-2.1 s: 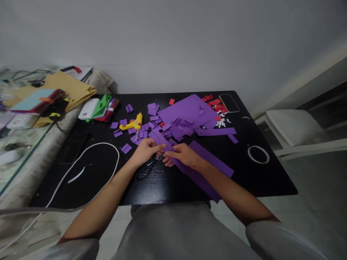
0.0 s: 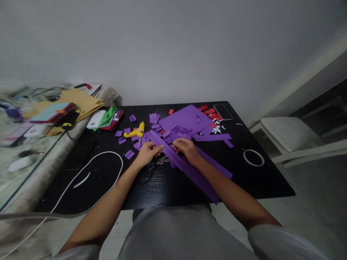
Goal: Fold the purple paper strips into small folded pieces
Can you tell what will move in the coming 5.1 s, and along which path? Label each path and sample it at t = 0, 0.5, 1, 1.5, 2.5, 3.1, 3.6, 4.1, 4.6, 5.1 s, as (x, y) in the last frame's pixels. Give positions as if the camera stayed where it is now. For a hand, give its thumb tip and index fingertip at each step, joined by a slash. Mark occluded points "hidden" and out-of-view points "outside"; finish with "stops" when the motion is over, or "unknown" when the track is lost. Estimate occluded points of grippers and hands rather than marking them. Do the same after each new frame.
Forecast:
long purple paper strip: (167, 149) (166, 148) (165, 148) (166, 149) (163, 148) (160, 146) (163, 145) (166, 153) (176, 164) (173, 158)
left hand: (166, 146)/(160, 152) (167, 146)/(161, 151) (169, 149)/(165, 155) (169, 151)/(165, 155) (166, 149)/(163, 153) (167, 148)/(164, 151) (150, 134)/(149, 139) (155, 138)/(150, 144) (165, 145)/(159, 151) (160, 139)/(158, 146)
right hand: (173, 142)/(173, 144) (167, 151)/(166, 156) (167, 152)/(167, 159) (165, 156)/(167, 160) (166, 154)/(167, 159) (166, 153)/(167, 156) (166, 151)/(167, 156) (166, 157)/(165, 160) stops

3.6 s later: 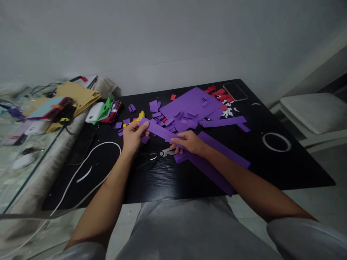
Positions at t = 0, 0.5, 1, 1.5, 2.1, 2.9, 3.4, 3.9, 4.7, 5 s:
long purple paper strip: (164, 134) (168, 142) (181, 154) (177, 147) (168, 139) (162, 134) (159, 132) (159, 132) (158, 168) (175, 169)
left hand: (149, 123)/(149, 128) (154, 126)/(150, 133) (167, 133)/(161, 140) (161, 127)/(159, 135) (158, 126)/(154, 134) (147, 121)/(146, 129) (142, 119)/(141, 128) (142, 118)/(142, 127) (169, 136)/(164, 136) (172, 137)/(169, 141)
right hand: (169, 139)/(171, 146) (168, 147)/(169, 150) (167, 145)/(169, 149) (167, 144)/(169, 149) (167, 145)/(168, 149) (168, 144)/(168, 147) (169, 142)/(170, 147) (169, 142)/(170, 146) (171, 143)/(166, 133) (172, 140)/(172, 137)

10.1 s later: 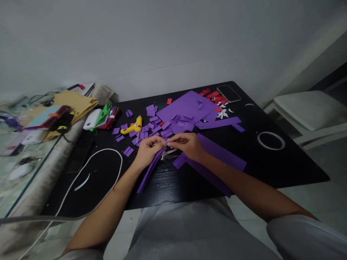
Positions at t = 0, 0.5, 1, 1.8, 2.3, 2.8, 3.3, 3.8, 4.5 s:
long purple paper strip: (151, 166) (152, 166) (156, 167) (157, 165) (160, 160) (161, 157) (163, 153) (164, 151) (168, 144)
right hand: (167, 145)/(167, 141) (167, 144)/(168, 143) (167, 144)/(168, 145) (170, 140)/(172, 141) (169, 138)/(172, 140) (168, 139)/(171, 141) (170, 135)/(173, 136) (168, 139)/(172, 142) (169, 137)/(171, 139)

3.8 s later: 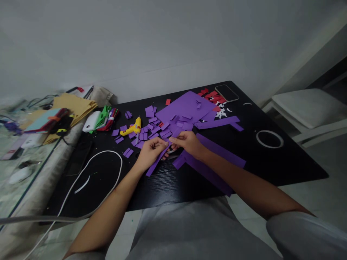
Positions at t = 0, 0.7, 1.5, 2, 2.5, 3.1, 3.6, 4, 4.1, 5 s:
long purple paper strip: (164, 151) (168, 145) (170, 142) (172, 137) (172, 137) (172, 138) (172, 138) (174, 134) (175, 133) (176, 160)
left hand: (171, 143)/(167, 148) (171, 143)/(166, 148) (169, 142)/(166, 147) (169, 143)/(166, 145) (170, 142)/(167, 145) (169, 143)/(167, 146) (170, 143)/(167, 145) (168, 142)/(166, 144) (167, 141)/(165, 142) (154, 133)/(151, 140)
right hand: (168, 139)/(171, 142) (168, 137)/(171, 140) (169, 139)/(171, 143) (169, 137)/(172, 140) (168, 139)/(170, 143) (167, 138)/(171, 142) (168, 140)/(170, 142) (169, 137)/(171, 139) (171, 134)/(173, 136) (167, 157)/(165, 154)

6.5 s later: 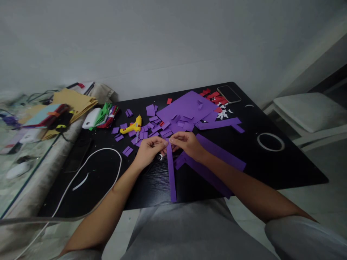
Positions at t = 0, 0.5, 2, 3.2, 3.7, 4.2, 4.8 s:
long purple paper strip: (171, 170) (170, 171) (176, 172) (180, 173) (178, 172) (178, 172) (177, 167)
left hand: (170, 143)/(168, 147) (170, 142)/(168, 146) (170, 144)/(168, 145) (168, 143)/(168, 141) (168, 142)/(168, 139) (167, 140)/(167, 140) (165, 139)/(162, 143)

